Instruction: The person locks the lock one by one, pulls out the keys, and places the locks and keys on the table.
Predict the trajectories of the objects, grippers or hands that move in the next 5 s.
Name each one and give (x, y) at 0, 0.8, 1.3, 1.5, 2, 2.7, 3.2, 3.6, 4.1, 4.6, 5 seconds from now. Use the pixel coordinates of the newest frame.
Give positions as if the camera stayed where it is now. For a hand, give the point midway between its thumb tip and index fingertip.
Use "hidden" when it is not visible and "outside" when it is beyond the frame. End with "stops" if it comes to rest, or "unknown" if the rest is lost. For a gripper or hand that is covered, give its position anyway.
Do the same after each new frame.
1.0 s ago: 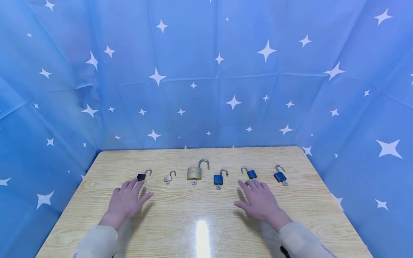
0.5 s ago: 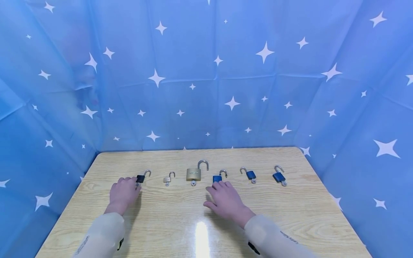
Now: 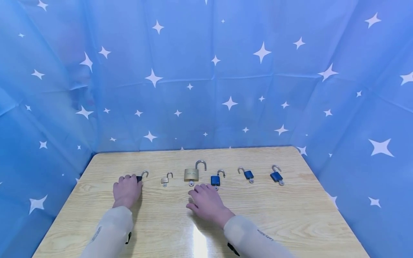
black padlock: (139, 178) (139, 177) (140, 177) (144, 175) (163, 179) (195, 191) (204, 196) (205, 196) (210, 198) stops
left hand: (142, 181) (142, 179) (145, 179) (149, 177) (168, 180) (201, 192) (210, 196) (211, 197) (215, 198) stops
right hand: (194, 200) (185, 202) (185, 201) (187, 199) (200, 194) (215, 182) (216, 185) (216, 188) stops

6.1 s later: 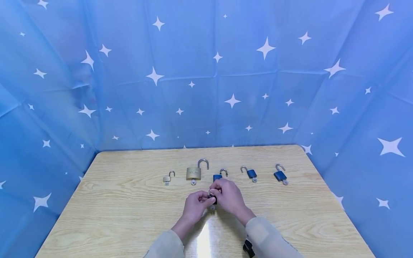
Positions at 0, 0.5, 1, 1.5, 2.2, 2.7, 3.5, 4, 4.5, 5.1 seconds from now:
black padlock: (212, 199) (212, 199) (209, 194) (208, 190) (208, 190) (209, 190) (209, 189) (207, 188) (207, 188) (196, 192)
silver key of the black padlock: (212, 208) (213, 208) (210, 203) (209, 198) (209, 198) (209, 198) (209, 197) (208, 199) (209, 201) (205, 203)
left hand: (219, 199) (219, 199) (215, 194) (213, 190) (214, 189) (214, 189) (214, 188) (213, 188) (212, 187) (201, 192)
right hand: (216, 191) (217, 188) (219, 196) (214, 198) (214, 197) (214, 197) (214, 199) (213, 202) (213, 205) (211, 207)

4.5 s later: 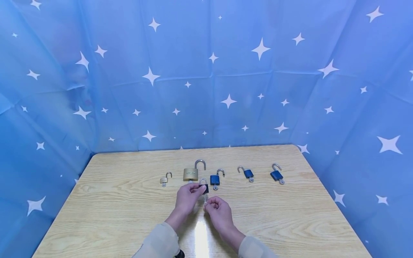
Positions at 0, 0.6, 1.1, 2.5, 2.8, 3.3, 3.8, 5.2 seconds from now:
black padlock: (204, 188) (193, 193) (174, 198) (163, 201) stops
silver key of the black padlock: (206, 201) (203, 204) (198, 205) (187, 210) (178, 212) (167, 215) (162, 214) (160, 214)
left hand: (209, 187) (198, 192) (180, 197) (167, 201) (166, 201) (162, 197) (154, 194) (156, 194)
right hand: (210, 205) (208, 208) (203, 209) (192, 215) (184, 217) (173, 220) stops

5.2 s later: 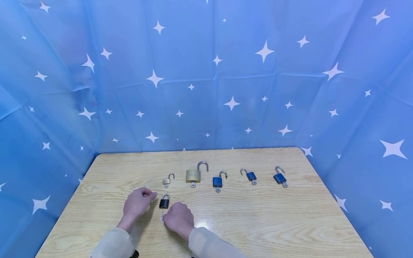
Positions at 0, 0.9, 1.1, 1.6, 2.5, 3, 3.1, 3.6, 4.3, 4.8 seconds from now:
small brass padlock with key: (166, 181) (166, 181) (166, 181) (167, 182) (168, 181) (169, 181) (169, 181) (170, 180) (187, 189) (199, 199)
left hand: (158, 195) (168, 184) (169, 184) (170, 184) (171, 182) (172, 182) (172, 182) (175, 179) (192, 189) (205, 198)
right hand: (173, 220) (213, 200) (219, 198) (226, 197) (228, 200) (227, 200) (227, 200) (228, 200) (226, 197) (223, 191)

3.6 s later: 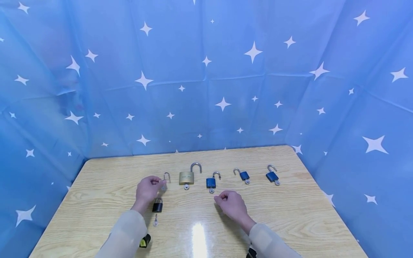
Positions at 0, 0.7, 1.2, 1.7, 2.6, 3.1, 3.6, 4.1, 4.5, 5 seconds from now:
small brass padlock with key: (163, 183) (180, 192) (192, 201) (198, 203) (200, 205) stops
left hand: (168, 182) (185, 191) (198, 200) (204, 204) (207, 206) stops
right hand: (221, 201) (220, 198) (216, 192) (211, 193) (209, 194) (206, 192) (205, 194) (206, 193) (206, 195) (208, 197)

